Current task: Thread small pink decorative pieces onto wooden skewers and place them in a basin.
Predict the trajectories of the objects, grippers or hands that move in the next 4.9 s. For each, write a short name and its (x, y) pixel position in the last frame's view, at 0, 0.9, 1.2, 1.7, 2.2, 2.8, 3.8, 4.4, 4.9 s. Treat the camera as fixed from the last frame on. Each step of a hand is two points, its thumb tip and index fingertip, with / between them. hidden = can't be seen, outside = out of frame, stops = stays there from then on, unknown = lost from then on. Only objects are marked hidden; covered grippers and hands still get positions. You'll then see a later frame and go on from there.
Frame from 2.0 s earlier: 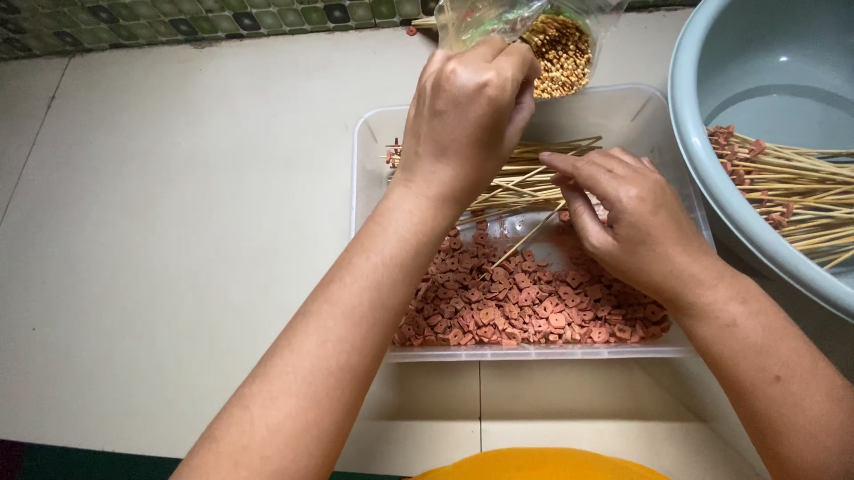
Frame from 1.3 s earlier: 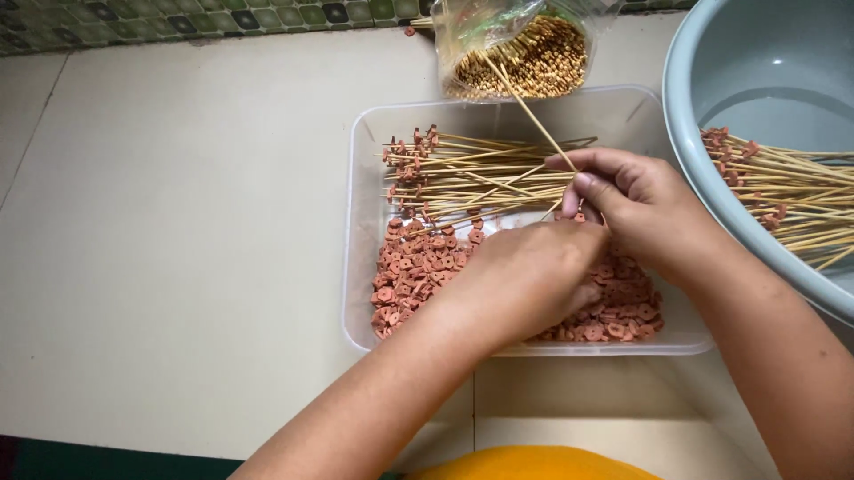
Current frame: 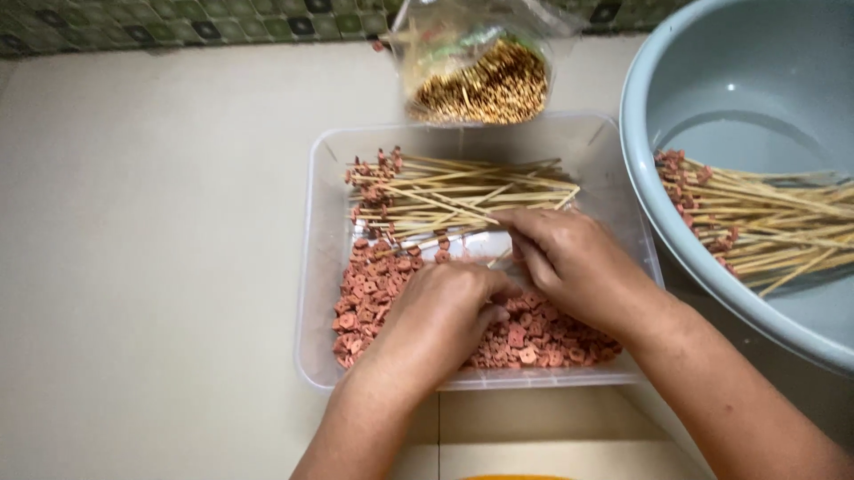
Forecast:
wooden skewer: (451, 207) (433, 206) (428, 220) (430, 218) (450, 180) (458, 211) stops
left hand: (505, 309)/(515, 296) (503, 318)/(506, 301) (494, 310)/(514, 291) (500, 315)/(522, 294) (525, 317)/(531, 300) (439, 361)/(448, 340) (451, 334)/(467, 344) (471, 321)/(491, 309) (465, 328)/(484, 334)
right hand: (517, 233)/(493, 223) (491, 210)/(482, 215) (484, 223)/(483, 231) (489, 223)/(488, 229) (519, 197)/(501, 207) (527, 241)/(515, 243) stops

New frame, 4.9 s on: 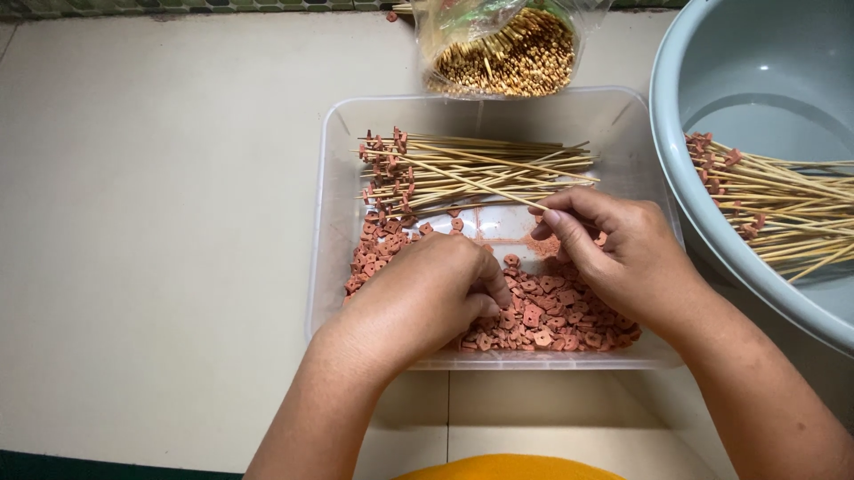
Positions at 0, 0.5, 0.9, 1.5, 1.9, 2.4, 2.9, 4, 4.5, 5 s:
wooden skewer: (480, 184) (494, 146) (481, 153) (483, 160) (478, 164) (479, 165) (478, 170) stops
left hand: (481, 308)/(500, 315) (460, 139)/(460, 125) (425, 118)/(427, 101) (421, 117)/(410, 93) (415, 118)/(401, 97) (419, 125)/(415, 105) (428, 133)/(422, 108) (437, 143)/(431, 133) (435, 137)/(434, 139) (426, 136)/(432, 134)
right hand: (549, 218)/(535, 219) (564, 211)/(534, 167) (559, 220)/(527, 176) (559, 221)/(526, 181) (558, 223)/(525, 182) (556, 223)/(525, 183) (563, 232)/(521, 190) stops

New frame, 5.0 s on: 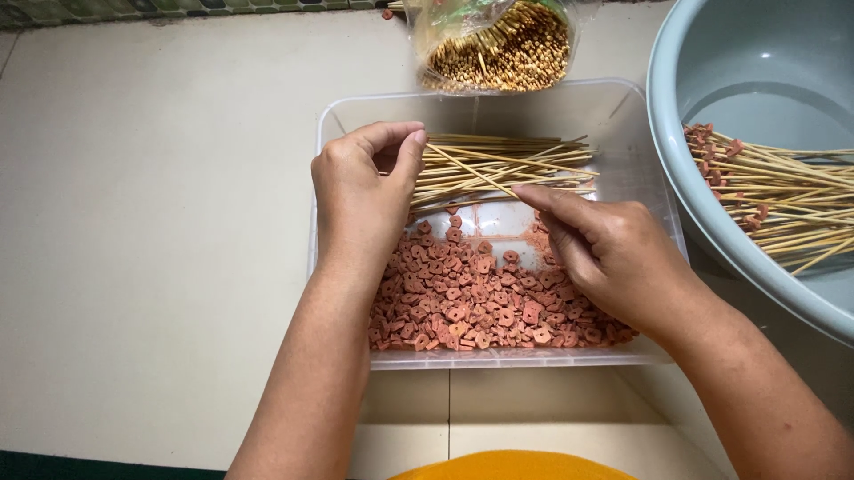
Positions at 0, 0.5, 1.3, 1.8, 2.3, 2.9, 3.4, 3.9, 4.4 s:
wooden skewer: (475, 172) (475, 172) (494, 200) hidden hidden hidden hidden hidden hidden
left hand: (419, 134)/(426, 132) (419, 134)/(428, 132) (486, 207)/(484, 190) (391, 144)/(410, 157) (475, 73)/(446, 75) (431, 61)/(442, 54) (465, 28)/(489, 21) (482, 16)/(479, 23) outside/(553, 40)
right hand: (554, 226)/(516, 188) (554, 226)/(515, 188) (542, 228)/(532, 210) (551, 218)/(525, 192) (555, 220)/(524, 196) (552, 220)/(524, 204) (554, 219)/(524, 206) (554, 224)/(522, 202) (564, 203)/(588, 111)

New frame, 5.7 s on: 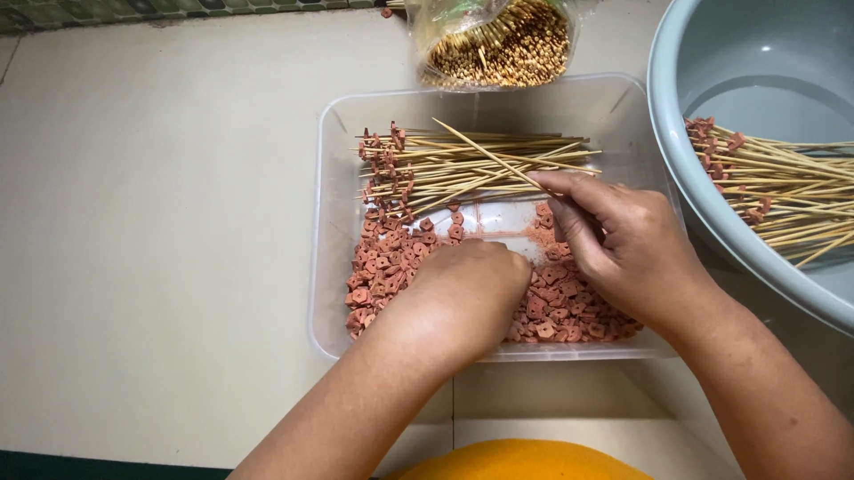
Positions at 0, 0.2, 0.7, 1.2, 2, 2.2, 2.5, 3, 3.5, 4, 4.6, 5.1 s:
left hand: (493, 311)/(501, 298) (490, 307)/(501, 301) (488, 295)/(501, 300) (491, 291)/(500, 299) (502, 301)/(531, 307) (502, 292)/(541, 287) (514, 314)/(540, 292) (514, 313)/(552, 308) (516, 212)/(525, 199) (434, 124)/(412, 100) (437, 127)/(421, 109) (432, 129)/(418, 108)
right hand: (561, 209)/(537, 175) (560, 210)/(535, 176) (558, 211)/(536, 177) (558, 212)/(535, 179) (558, 213)/(535, 180) (558, 213)/(534, 181) (556, 213)/(534, 182) (556, 213)/(533, 182) (562, 211)/(535, 165) (556, 218)/(519, 175) stops

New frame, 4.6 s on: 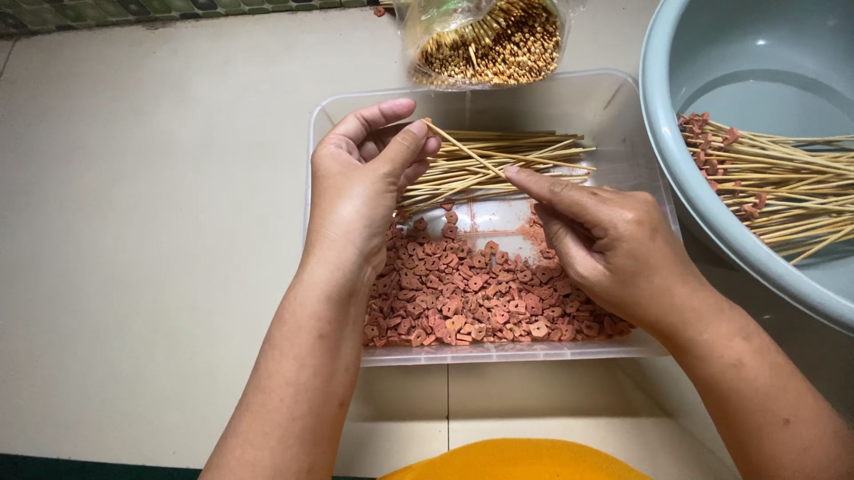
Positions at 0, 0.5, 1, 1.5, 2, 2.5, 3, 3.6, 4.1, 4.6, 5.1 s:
wooden skewer: (482, 160) (481, 163) (483, 165) (487, 162) (488, 162) (488, 160) (490, 182) hidden hidden hidden hidden
left hand: (427, 124)/(411, 106) (421, 126)/(407, 106) (436, 134)/(434, 117) (450, 141)/(446, 114) (447, 138)/(446, 113) (443, 134)/(448, 113) (477, 167)/(475, 140) (384, 151)/(410, 153) (459, 66)/(451, 56) (506, 42)/(501, 51) outside/(609, 19)
right hand: (548, 215)/(513, 170) (548, 217)/(511, 175) (548, 218)/(510, 174) (551, 216)/(513, 171) (549, 217)/(513, 170) (579, 228)/(514, 172) (536, 224)/(508, 183) (542, 205)/(524, 165) (540, 206)/(520, 176) (551, 207)/(525, 170) (565, 194)/(593, 102)

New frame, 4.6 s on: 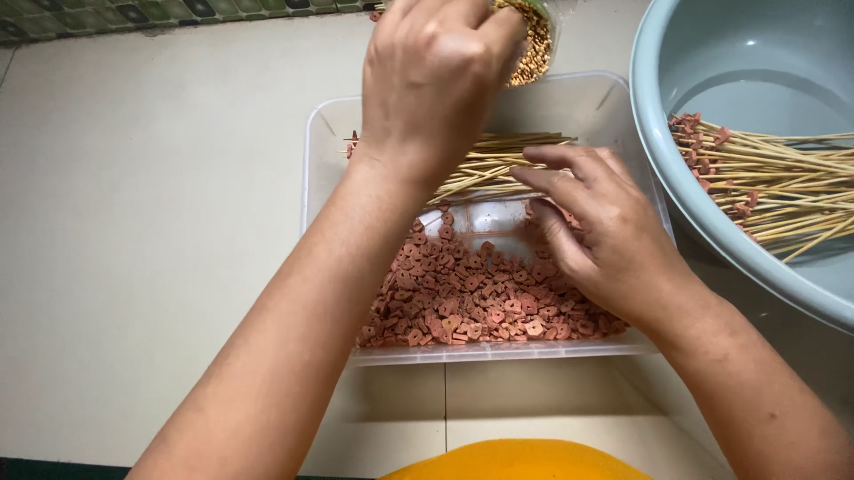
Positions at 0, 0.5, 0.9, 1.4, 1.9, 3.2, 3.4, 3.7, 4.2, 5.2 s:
wooden skewer: hidden (584, 81) (489, 130) (480, 132) (476, 135) (471, 142) (470, 143) (469, 146) (468, 151) (459, 162)
small pink disc: hidden hidden hidden hidden hidden hidden hidden hidden (489, 291) (427, 146)
left hand: (493, 44)/(488, 53) outside/(582, 20) (423, 74)/(463, 75) (515, 303)/(499, 267) (459, 268)/(467, 264) (479, 275)/(511, 265) (485, 290)/(513, 269) (499, 286)/(518, 267) (496, 286)/(515, 269) (425, 143)/(422, 116)
right hand: (540, 205)/(514, 169) (552, 192)/(578, 101) (548, 192)/(530, 156) (548, 191)/(529, 167) (545, 193)/(525, 168) (540, 199)/(524, 170) (540, 199)/(522, 171) (537, 200)/(521, 175) (536, 203)/(519, 180) (530, 214)/(498, 172)

